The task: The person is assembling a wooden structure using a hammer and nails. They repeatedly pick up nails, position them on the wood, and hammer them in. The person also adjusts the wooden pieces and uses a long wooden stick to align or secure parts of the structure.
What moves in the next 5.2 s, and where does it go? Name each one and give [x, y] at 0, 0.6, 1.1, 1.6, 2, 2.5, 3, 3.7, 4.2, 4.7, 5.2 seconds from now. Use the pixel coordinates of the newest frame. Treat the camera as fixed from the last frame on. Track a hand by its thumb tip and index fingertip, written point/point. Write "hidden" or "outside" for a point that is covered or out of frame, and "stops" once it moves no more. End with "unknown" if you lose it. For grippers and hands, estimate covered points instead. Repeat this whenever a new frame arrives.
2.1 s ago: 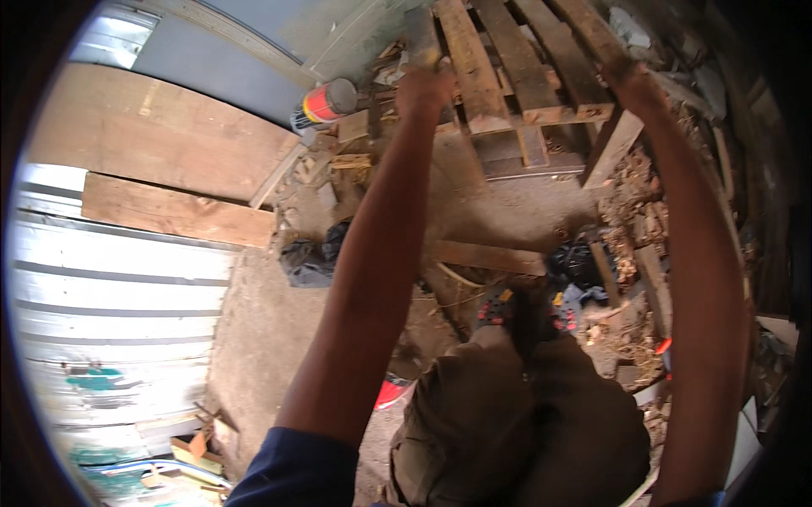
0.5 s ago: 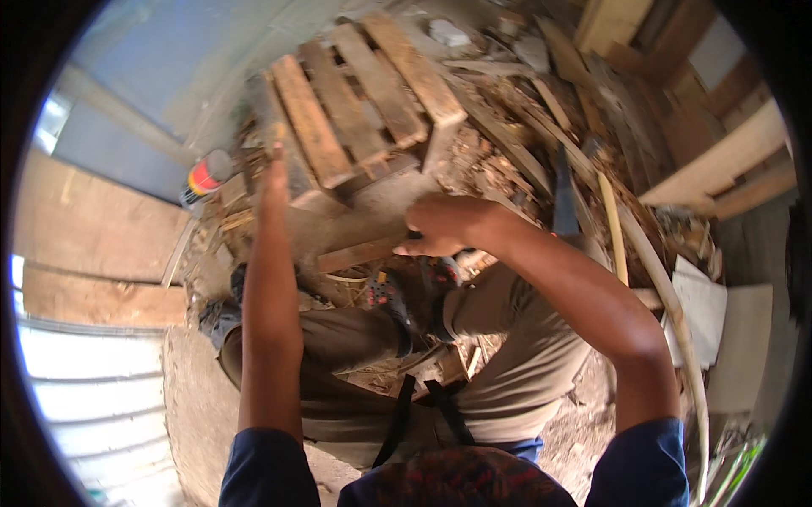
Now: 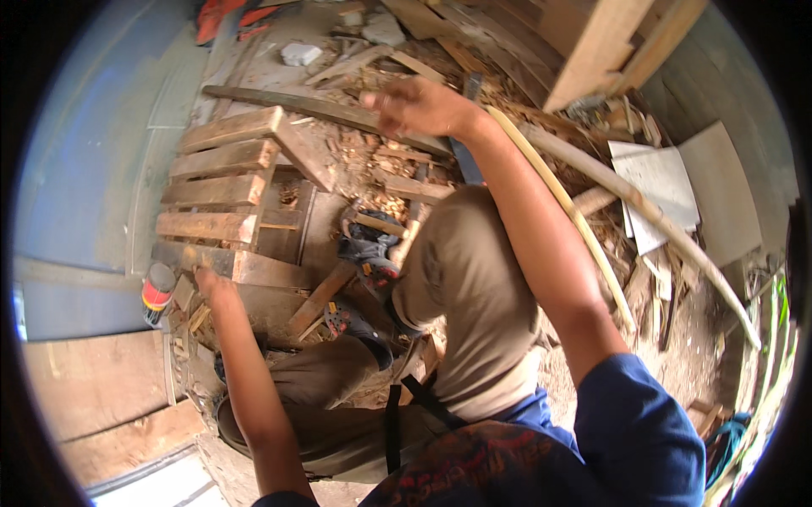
slatted wooden stool: [235, 196] [278, 188] [278, 188] [220, 199] [224, 198] [203, 225] [208, 210] [213, 204] [215, 214] [200, 239] [201, 236]
long split bamboo strip: [568, 207] [576, 219] [561, 215] [509, 148] [381, 148] [391, 138] [359, 107] [244, 181] [241, 204] [152, 230] [224, 226]
left hand: [205, 246]/[210, 249] [431, 193]/[427, 173] [408, 187]/[397, 179] [190, 234]/[165, 255] [195, 240]/[212, 244] [194, 255]/[213, 252] [233, 212]/[254, 223] [194, 241]/[191, 256] [193, 266]/[198, 278] [196, 280]/[200, 291] [197, 279]/[203, 286]
right hand: [368, 113]/[387, 124] [573, 244]/[589, 231] [575, 238]/[580, 229] [524, 185]/[524, 169] [411, 168]/[415, 142] [408, 150]/[417, 123] [377, 118]/[387, 95] [295, 185]/[290, 134] [298, 188]/[317, 200] [232, 187]/[236, 174] [286, 215]/[287, 193]

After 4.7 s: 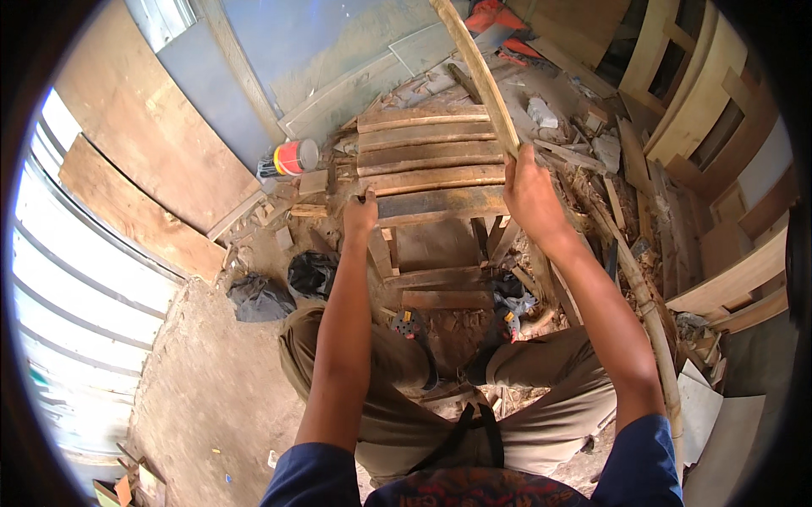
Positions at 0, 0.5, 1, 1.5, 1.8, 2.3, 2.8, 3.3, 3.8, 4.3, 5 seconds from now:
long split bamboo strip: [510, 146] [493, 189] [399, 191] [385, 177] [378, 174] [379, 173] [377, 174] [367, 167] [369, 169] [415, 208] [391, 272]
left hand: [373, 188]/[357, 197] [377, 188]/[366, 197] [362, 195]/[359, 206] [369, 185]/[373, 190] [355, 185]/[370, 187] [361, 189]/[372, 193] [376, 200]/[370, 196] [369, 196]/[365, 192] [368, 200]/[367, 194] [368, 181]/[355, 186] [353, 180]/[352, 188]
right hand: [509, 172]/[515, 167] [501, 223]/[510, 210] [395, 222]/[411, 199] [388, 208]/[401, 185] [379, 213]/[393, 185] [381, 192]/[393, 179] [393, 228]/[388, 241] [374, 251]/[375, 258] [378, 260]/[380, 263] [484, 326]/[472, 332] [395, 333]/[394, 336]

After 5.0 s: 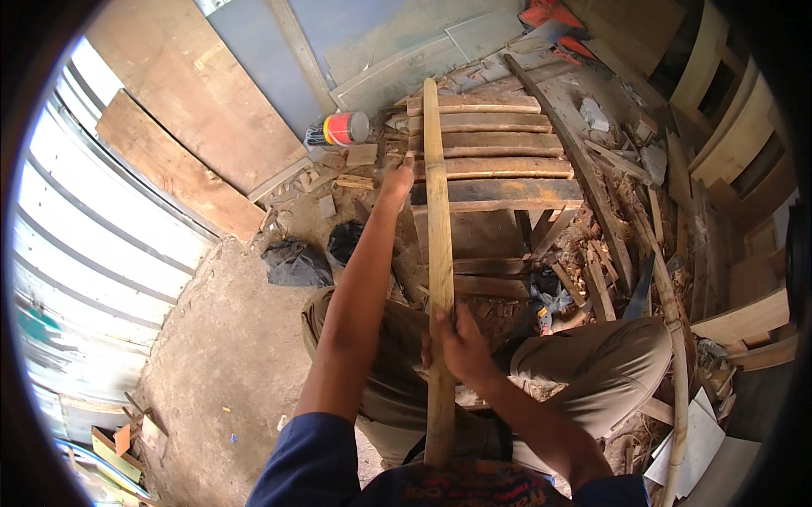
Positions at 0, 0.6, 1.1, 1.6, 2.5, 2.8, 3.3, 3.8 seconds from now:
long split bamboo strip: [440, 247] [436, 266] [423, 274] [435, 265] [433, 261] [447, 263] [551, 210] [606, 267]
left hand: [408, 153]/[405, 162] [419, 176]/[417, 169] [411, 185]/[406, 179] [420, 182]/[418, 178] [417, 182]/[417, 181] [413, 176]/[414, 176] [402, 157]/[402, 159] [476, 169]/[459, 158]
right hand: [437, 309]/[434, 312] [432, 348]/[431, 347] [429, 338]/[433, 322] [427, 275]/[436, 260] [431, 246]/[431, 232] [432, 236]/[434, 230] [525, 210]/[529, 175] [591, 263]/[603, 241]

